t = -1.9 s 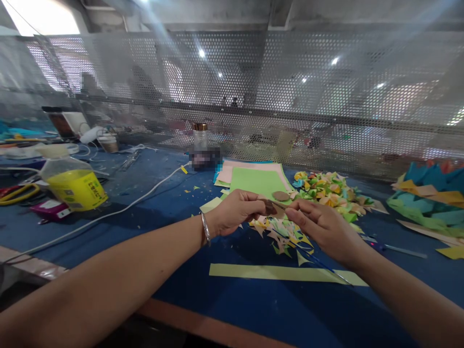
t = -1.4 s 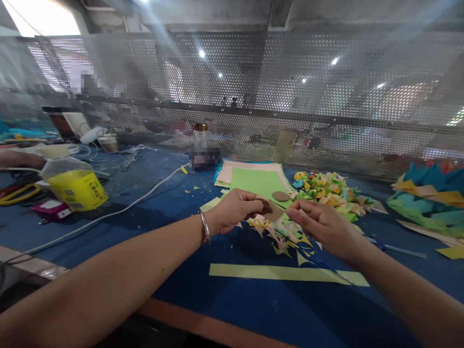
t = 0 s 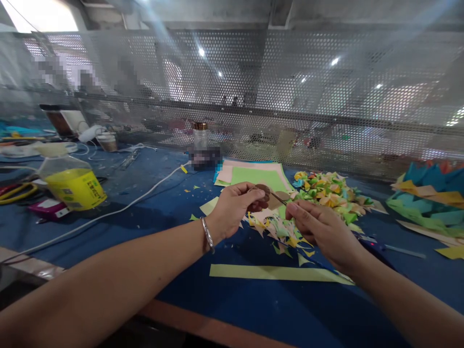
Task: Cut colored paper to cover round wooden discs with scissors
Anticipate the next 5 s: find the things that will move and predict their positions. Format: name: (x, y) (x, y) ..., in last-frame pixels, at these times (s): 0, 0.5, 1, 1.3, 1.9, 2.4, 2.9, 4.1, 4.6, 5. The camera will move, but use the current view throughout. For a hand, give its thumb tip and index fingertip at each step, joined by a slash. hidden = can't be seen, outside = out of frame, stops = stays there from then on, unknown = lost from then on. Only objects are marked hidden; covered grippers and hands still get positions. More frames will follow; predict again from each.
small thread snip scissors: (282, 200) (284, 197) (285, 197) (285, 198) (286, 198) (286, 200) (285, 201) (284, 202) (287, 196) (295, 202)
round wooden disc: (261, 196) (268, 198) (273, 203) (275, 203) (274, 204) (272, 204) (272, 203) (271, 203) (273, 207) (276, 211)
left hand: (266, 192)/(265, 195) (272, 194)/(272, 196) (278, 200)/(276, 203) (280, 201)/(277, 204) (279, 202)/(274, 204) (278, 202)/(276, 205) (280, 206)/(277, 208) (280, 205)/(272, 215) (283, 213)/(274, 220) (287, 216)/(284, 224)
right hand: (287, 204)/(291, 222) (291, 201)/(294, 220) (291, 201)/(295, 221) (291, 200)/(296, 222) (292, 200)/(298, 222) (289, 204)/(300, 224) (288, 205)/(299, 224) (288, 205)/(300, 225) (288, 202)/(297, 220) (283, 209)/(285, 216)

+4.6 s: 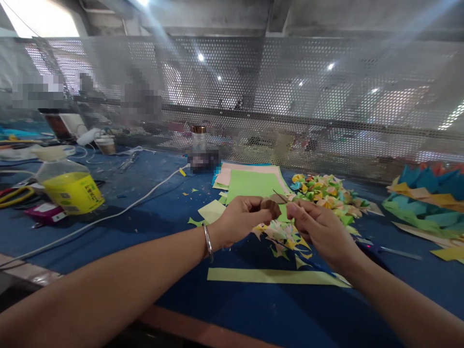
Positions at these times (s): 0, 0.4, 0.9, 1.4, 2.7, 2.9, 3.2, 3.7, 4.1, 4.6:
small thread snip scissors: (284, 199) (292, 205) (284, 201) (282, 201) (283, 205) (283, 206) (284, 206) stops
left hand: (280, 216)/(271, 223) (285, 219)/(281, 227) (279, 208)/(278, 221) (280, 209)/(280, 219) (277, 210)/(278, 214) (277, 211)/(277, 215) (276, 212)/(279, 214) (276, 214)/(279, 213) (276, 214)/(279, 215) (274, 217)/(278, 220)
right hand: (285, 205)/(294, 222) (280, 212)/(283, 219) (288, 203)/(297, 223) (288, 205)/(296, 226) (289, 207)/(299, 230) stops

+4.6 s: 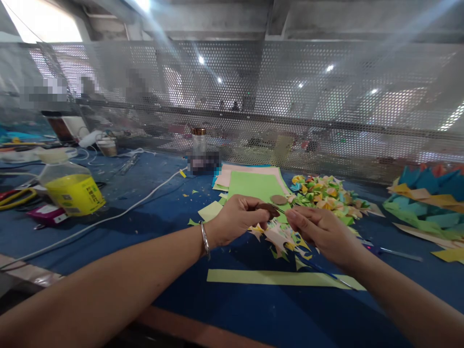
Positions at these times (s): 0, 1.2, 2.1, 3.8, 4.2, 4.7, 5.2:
small thread snip scissors: (283, 211) (288, 199) (307, 192) (330, 180) (349, 173) (342, 180) (357, 176)
round wooden disc: (268, 211) hidden (233, 249) stops
round wooden disc: (278, 199) (278, 199) (278, 199) (316, 192) (332, 180) (327, 185) (340, 178)
left hand: (274, 218)/(278, 221) (259, 240)/(258, 226) (268, 221)/(271, 206) (323, 225)/(312, 212) (292, 231)/(285, 231) (324, 226)/(321, 192) (292, 229)/(299, 239)
right hand: (285, 211)/(299, 233) (292, 202)/(302, 223) (310, 191)/(315, 212) (319, 187)/(321, 197) (336, 177)/(343, 190) (327, 179)/(337, 199) (342, 173)/(349, 190)

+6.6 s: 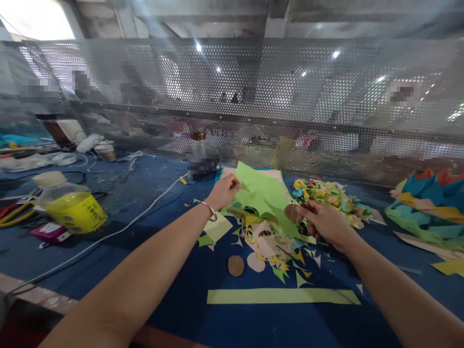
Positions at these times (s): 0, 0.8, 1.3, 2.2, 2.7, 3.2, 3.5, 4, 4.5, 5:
small thread snip scissors: (303, 204) (317, 199) (304, 205) (304, 208) (310, 204) (308, 206) (318, 204) (300, 221) (298, 221) (307, 219)
round wooden disc: (294, 214) (297, 211) (288, 218) (287, 220) (289, 219) (289, 222) (286, 220) (282, 219) stops
green paper sheet: (261, 193) (267, 183) (261, 184) (258, 188) (266, 199) (271, 195) (264, 199) (256, 199) stops
left hand: (241, 187)/(237, 191) (284, 201)/(291, 217) (271, 197)/(272, 221) (274, 196)/(276, 220) (289, 222)/(286, 225) (288, 224)/(282, 224) (288, 222)/(284, 225) (284, 216)/(286, 215) (282, 205)/(286, 214) (278, 207)/(275, 218)
right hand: (293, 208)/(300, 216) (301, 204)/(306, 211) (291, 211)/(295, 220) (291, 211)/(293, 218) (296, 208)/(301, 213) (293, 213)/(304, 221) (302, 210)/(304, 207) (287, 228)/(285, 213) (290, 226)/(288, 213) (296, 222)/(295, 220)

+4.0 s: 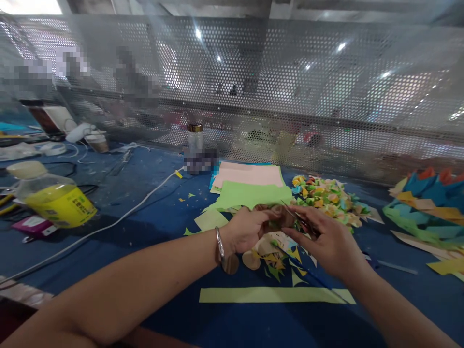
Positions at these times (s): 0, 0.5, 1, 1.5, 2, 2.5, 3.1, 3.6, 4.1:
small thread snip scissors: (299, 219) (297, 219) (306, 218) (297, 214) (293, 219) (295, 220) (298, 217) (305, 211) (311, 207)
round wooden disc: (280, 217) (279, 215) (278, 214) (285, 224) (284, 227) (285, 229) (285, 227) (286, 224) (289, 222)
green paper sheet: (254, 196) (255, 196) (256, 197) (254, 198) (255, 198) (255, 198) (255, 198) (260, 198) (270, 195)
left hand: (282, 214)/(285, 213) (281, 203)/(284, 212) (277, 204)/(273, 216) (281, 207)/(285, 220) unknown
right hand: (285, 227)/(283, 211) (288, 225)/(287, 211) (294, 220)/(294, 218) (289, 223)/(293, 231) (287, 227)/(295, 236) (288, 228)/(295, 235) (290, 222)/(292, 218) (292, 218)/(295, 225) (295, 215)/(300, 224)

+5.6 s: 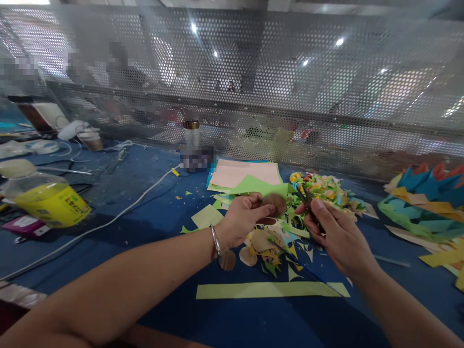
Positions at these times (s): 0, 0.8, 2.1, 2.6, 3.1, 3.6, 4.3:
small thread snip scissors: (307, 202) (297, 216) (294, 216) (292, 218) stops
round wooden disc: (274, 205) (281, 210) (274, 210) (272, 210) (272, 210) (271, 209) (272, 215)
green paper sheet: (257, 188) (257, 191) (264, 191) (265, 189) (267, 190) (271, 190) (275, 193)
left hand: (284, 209)/(269, 209) (291, 213)/(275, 212) (279, 212)/(274, 202) (279, 211)/(272, 195) (278, 213)/(271, 192) (278, 215)/(272, 192) (278, 220)/(275, 196)
right hand: (310, 200)/(303, 216) (297, 210)/(304, 229) (292, 212)/(306, 231) (292, 211)/(305, 232) (291, 213)/(307, 234) (291, 213)/(306, 233) (290, 218)/(306, 236)

